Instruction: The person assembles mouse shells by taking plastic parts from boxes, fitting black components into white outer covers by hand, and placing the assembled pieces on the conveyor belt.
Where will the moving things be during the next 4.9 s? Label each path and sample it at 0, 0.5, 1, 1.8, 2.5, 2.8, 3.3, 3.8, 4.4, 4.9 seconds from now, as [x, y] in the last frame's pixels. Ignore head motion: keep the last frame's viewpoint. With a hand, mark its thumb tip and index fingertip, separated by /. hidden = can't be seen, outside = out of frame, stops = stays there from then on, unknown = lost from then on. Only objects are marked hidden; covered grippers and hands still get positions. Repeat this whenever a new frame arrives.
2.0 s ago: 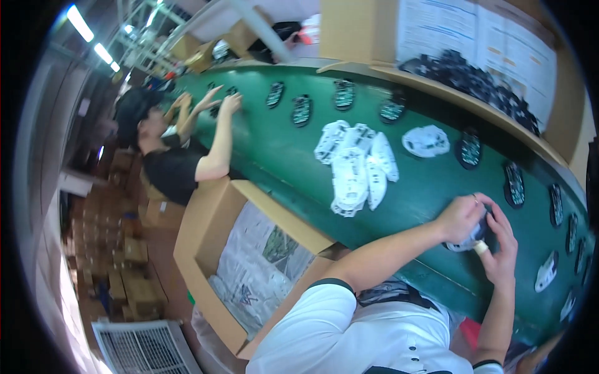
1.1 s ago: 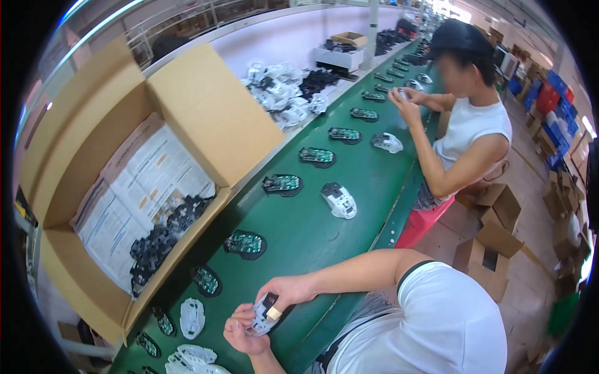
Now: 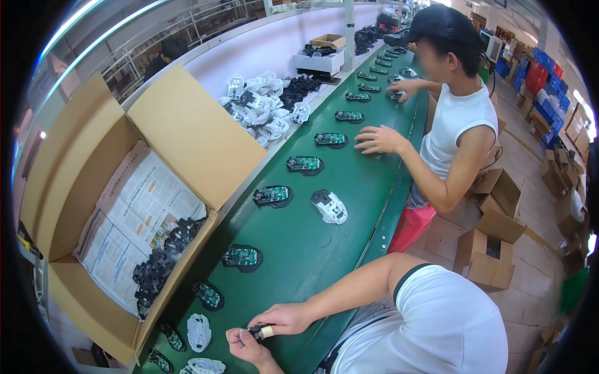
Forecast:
white mouse shell with black insert: [256, 332] [258, 317] [297, 268] stops
white mouse shell: [198, 332] [198, 332] [198, 332] [205, 325] [225, 330] [225, 330] [239, 328] [239, 337] [244, 336] [239, 336]
black plastic insert: hidden hidden hidden [176, 242] [253, 329] [260, 340] [238, 320] [241, 329] stops
left hand: [240, 329]/[245, 336] [263, 315]/[251, 316] [221, 315]/[199, 313] [216, 313]/[203, 314] [216, 330]/[212, 321] [215, 329]/[211, 321] [243, 326]/[228, 314] [243, 332]/[236, 318] [229, 342]/[218, 314] [253, 332]/[233, 323]
right hand: [263, 335]/[249, 328] [262, 305]/[249, 303] [229, 245]/[226, 239] [183, 230]/[171, 227] [281, 322]/[256, 325] [289, 334]/[259, 338] [264, 327]/[240, 311] [258, 330]/[231, 310] [268, 333]/[244, 317] [262, 337]/[235, 322]

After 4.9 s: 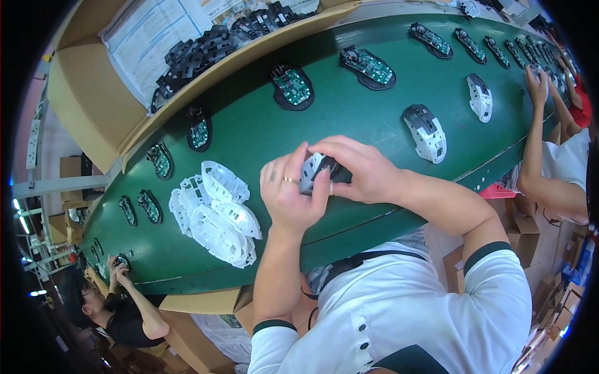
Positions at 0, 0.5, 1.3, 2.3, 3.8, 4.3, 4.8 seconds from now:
white mouse shell: [313, 172] [289, 193] [401, 130] stops
black plastic insert: [329, 166] [307, 193] [389, 109] stops
white mouse shell: [225, 181] [225, 181] [176, 184] [179, 175] [269, 143] [294, 149] [301, 159]
black plastic insert: hidden hidden hidden [291, 182] [307, 129] [317, 134] [318, 145]
left hand: [323, 173]/[307, 147] [301, 198]/[287, 187] [198, 173]/[191, 171] [225, 162]/[211, 154] [289, 158]/[251, 143] [310, 165]/[289, 141] [311, 173]/[297, 148]
right hand: [328, 187]/[314, 147] [319, 200]/[301, 175] [355, 108]/[346, 88] [315, 168]/[292, 163] [320, 145]/[308, 113] [325, 156]/[319, 115] [317, 162]/[313, 114]

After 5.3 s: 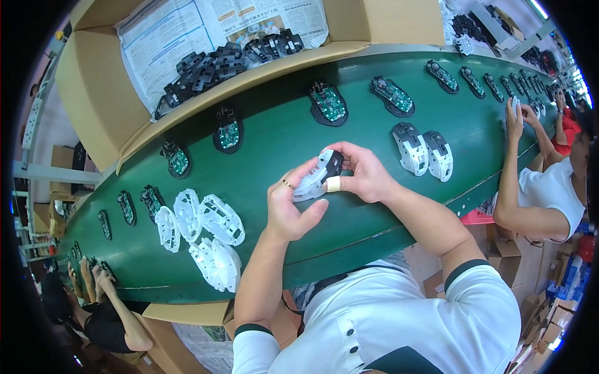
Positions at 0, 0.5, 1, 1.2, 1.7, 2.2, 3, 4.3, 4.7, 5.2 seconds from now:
white mouse shell: [314, 178] [302, 186] [284, 202] [285, 195] [373, 177] stops
black plastic insert: [333, 165] [318, 182] [306, 201] [306, 195] [371, 155] stops
black plastic insert: hidden hidden hidden hidden hidden [216, 55] [207, 19] [304, 179] [299, 181] [300, 183]
bunch of white mouse shells: [216, 264] [216, 264] [216, 264] [216, 264] [216, 264] [216, 264] [216, 264] [127, 249] [134, 249] [134, 249]
left hand: [323, 202]/[315, 161] [311, 187]/[300, 169] [299, 199]/[286, 193] [296, 191]/[288, 187] [316, 181]/[314, 184] [317, 178]/[314, 181] [292, 168]/[291, 174] [144, 245]/[115, 244] [203, 219]/[172, 201] [205, 229]/[195, 212]
right hand: [326, 190]/[322, 155] [317, 195]/[313, 158] [310, 211]/[300, 194] [311, 204]/[303, 190] [375, 126]/[372, 114] [227, 57]/[213, 51] [221, 34]/[228, 28] [314, 194]/[304, 166] [312, 194]/[295, 163] [311, 198]/[292, 172]

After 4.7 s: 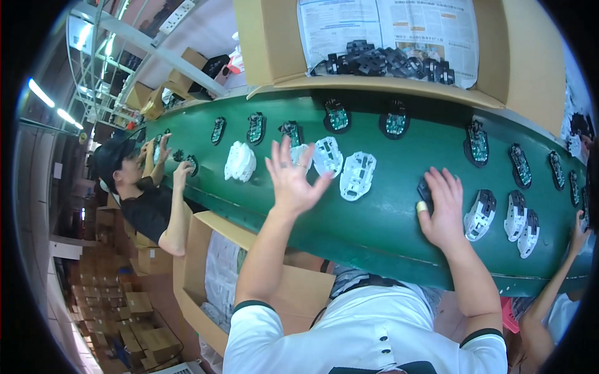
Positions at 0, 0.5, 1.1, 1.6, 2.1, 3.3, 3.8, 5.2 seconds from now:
black plastic insert: [425, 191] [424, 193] [427, 191] [421, 190] [411, 192] [418, 176] [418, 176] [423, 196]
white mouse shell: [357, 176] [357, 176] [357, 176] [357, 176] [357, 176] [402, 171] [398, 173] [395, 181]
white mouse shell: [328, 156] [328, 162] [231, 133] [223, 149] [233, 141] stops
white mouse shell: [299, 156] [292, 168] [228, 153] [228, 170] stops
left hand: [328, 176]/[312, 145] [322, 185]/[325, 166] [236, 157]/[228, 142] [228, 159]/[218, 149] [359, 200]/[365, 174] [400, 171]/[406, 172] [404, 176]/[406, 177] [405, 169]/[402, 160]
right hand: [428, 207]/[431, 175] [424, 210]/[423, 180] [427, 203]/[426, 179] [423, 202]/[420, 179] [414, 209]/[414, 181] [410, 196]/[426, 164] [409, 193]/[428, 159] [419, 186]/[418, 175]

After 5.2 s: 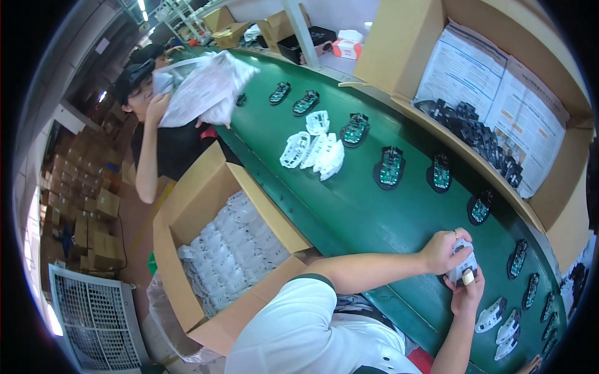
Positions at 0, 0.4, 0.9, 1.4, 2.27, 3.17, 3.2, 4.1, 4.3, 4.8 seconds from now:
black plastic insert: [465, 280] [455, 284] [455, 270] [451, 276] [441, 269] [467, 264] [470, 268] [477, 272] stops
white mouse shell: [461, 260] [454, 268] [447, 251] [439, 260] [432, 254] [457, 285] [462, 289] [470, 289] stops
left hand: [467, 251]/[467, 241] [467, 249]/[467, 254] [456, 247]/[463, 235] [445, 281]/[447, 251] [440, 273]/[444, 244] [451, 263]/[445, 262] [452, 267]/[446, 265] [432, 190]/[426, 192] [403, 174]/[400, 164] [294, 165]/[301, 132]
right hand: [469, 271]/[467, 258] [465, 274]/[456, 261] [440, 270]/[454, 255] [440, 272]/[464, 256] [431, 268]/[447, 249] [472, 269]/[481, 256] [476, 271]/[482, 260] [432, 261]/[434, 251] stops

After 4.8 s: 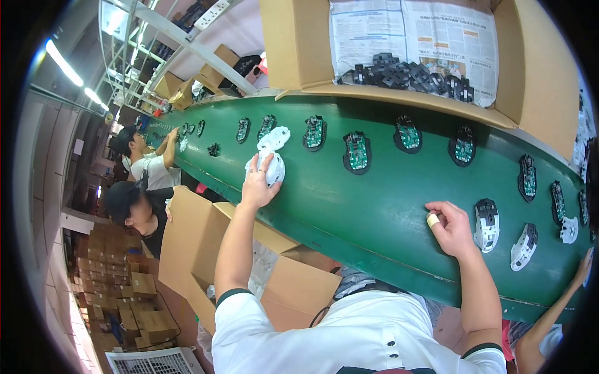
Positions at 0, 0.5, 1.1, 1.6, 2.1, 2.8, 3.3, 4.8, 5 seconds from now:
white mouse shell: [274, 139] [276, 137] [416, 184] [435, 187] [444, 190] [442, 187] [414, 156] [413, 186] [411, 187]
black plastic insert: hidden hidden hidden hidden hidden [423, 63] [439, 190] [430, 185] [430, 193]
left hand: [278, 184]/[270, 153] [284, 147]/[277, 133] [426, 197]/[420, 185] [439, 203]/[436, 188] [442, 206]/[443, 192] [443, 206]/[444, 190] [422, 166]/[421, 157] [423, 182]/[427, 192] [422, 182]/[417, 196]
right hand: [432, 218]/[429, 208] [436, 211]/[434, 202] [438, 205]/[437, 198] [460, 104]/[453, 92] [425, 80]/[430, 68] [429, 53]/[429, 49] [447, 203]/[446, 184] [424, 200]/[434, 172] [423, 200]/[432, 171]

